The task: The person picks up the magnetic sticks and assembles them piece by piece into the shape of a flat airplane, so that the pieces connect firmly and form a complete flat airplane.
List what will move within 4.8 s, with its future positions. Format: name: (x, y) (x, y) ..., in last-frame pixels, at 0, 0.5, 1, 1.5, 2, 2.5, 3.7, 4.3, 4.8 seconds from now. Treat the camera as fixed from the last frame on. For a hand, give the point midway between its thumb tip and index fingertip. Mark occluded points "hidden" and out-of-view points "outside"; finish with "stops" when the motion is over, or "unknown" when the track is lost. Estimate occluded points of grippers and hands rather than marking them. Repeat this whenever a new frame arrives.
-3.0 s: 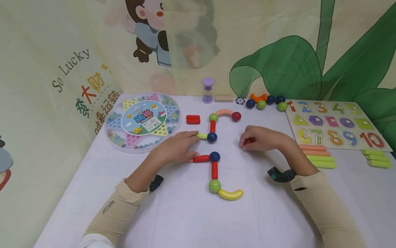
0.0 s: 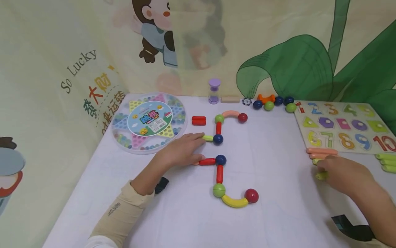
long lime green stick: (325, 176) (256, 160) (242, 135) stops
long lime green stick: (317, 162) (317, 162) (317, 162) (317, 162) (325, 167) (265, 169) (251, 176) stops
green magnetic ball: (291, 107) (291, 107) (291, 107) (291, 107) (291, 107) (291, 107) hidden (288, 108) (264, 138)
right hand: (317, 181) (250, 143) (243, 118) (276, 144) (315, 171) (263, 160) unknown

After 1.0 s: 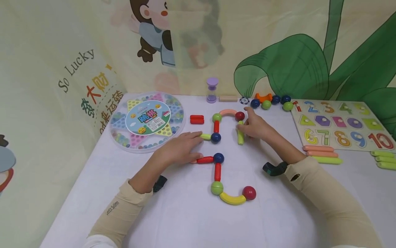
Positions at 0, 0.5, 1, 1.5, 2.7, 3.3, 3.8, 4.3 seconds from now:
long lime green stick: (325, 161) (325, 161) (320, 163) (262, 166) (249, 174) stops
green magnetic ball: (288, 106) (288, 106) (288, 106) (288, 106) hidden (285, 107) (261, 136) (243, 144)
right hand: (240, 117) (273, 142) (311, 168) (261, 157) unknown

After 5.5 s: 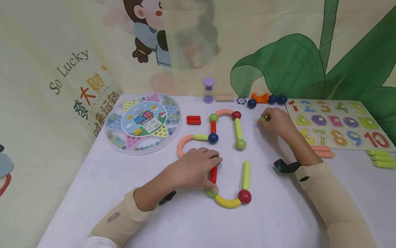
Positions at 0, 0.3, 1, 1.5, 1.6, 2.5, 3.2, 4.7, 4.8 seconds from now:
long lime green stick: (246, 176) (246, 176) (248, 182) stops
green magnetic ball: (265, 118) (260, 143) (248, 158) (242, 161) stops
short red stick: (194, 123) (194, 123) (194, 123) (194, 123) (194, 123) (194, 123) (197, 122) (228, 137) (228, 137)
left hand: (220, 178) (219, 177) (220, 177) (221, 177) (221, 178) (222, 178) (193, 124) (224, 140) (221, 140)
right hand: (260, 121) (255, 141) (240, 162) (235, 167) (235, 167) (237, 164) (240, 145) (237, 146) (237, 145)

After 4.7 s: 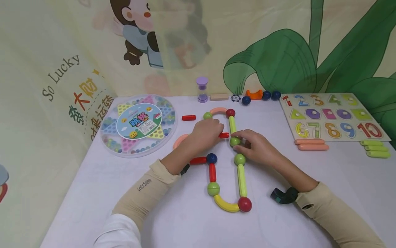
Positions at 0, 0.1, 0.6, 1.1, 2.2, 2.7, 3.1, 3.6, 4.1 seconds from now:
short red stick: (189, 118) (189, 118) (189, 118) hidden (223, 155) (223, 156) (224, 159) stops
left hand: (219, 138) (216, 138) (215, 139) (205, 128) (221, 158) (218, 162) (217, 164) (214, 164) (219, 147)
right hand: (232, 144) (232, 143) (233, 136) (237, 140) (234, 159) (234, 157) (231, 157) (232, 159) (294, 142)

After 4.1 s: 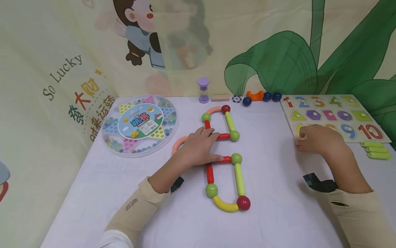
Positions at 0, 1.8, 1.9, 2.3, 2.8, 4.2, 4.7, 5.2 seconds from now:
long pink stick: hidden hidden (305, 148) (263, 158) (253, 155) stops
dark blue magnetic ball: (247, 101) (247, 101) (247, 101) (247, 101) (247, 101) (247, 102) (269, 131) (269, 139)

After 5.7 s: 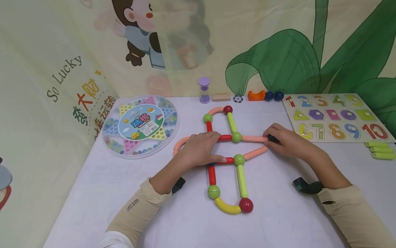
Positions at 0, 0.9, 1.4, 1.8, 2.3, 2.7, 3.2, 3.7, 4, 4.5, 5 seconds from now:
long pink stick: (254, 139) (255, 139) (254, 141) (251, 141) (250, 140) (251, 141) (248, 142) stops
long pink stick: (256, 153) (256, 153) (256, 153) (255, 155) (255, 153) (254, 155) (250, 156) (247, 154) stops
dark blue magnetic ball: (272, 138) (275, 139) (274, 144) (272, 150) (272, 147) (272, 149) (268, 147) (265, 148) stops
bunch of short lime green sticks: (380, 150) (380, 150) (380, 150) (380, 150) (380, 150) (380, 150) (380, 150) (380, 150) (380, 150) (363, 150) (349, 150)
magnetic stick airplane frame: (212, 162) (212, 162) (212, 162) (212, 162) (212, 162) (210, 162) (206, 161) (202, 160) stops
left hand: (222, 150) (222, 149) (222, 149) (222, 149) (221, 149) (221, 150) (217, 151) (214, 149) stops
right hand: (264, 141) (262, 140) (265, 148) (259, 157) (260, 153) (261, 156) (259, 154) (268, 143) (291, 135) unknown

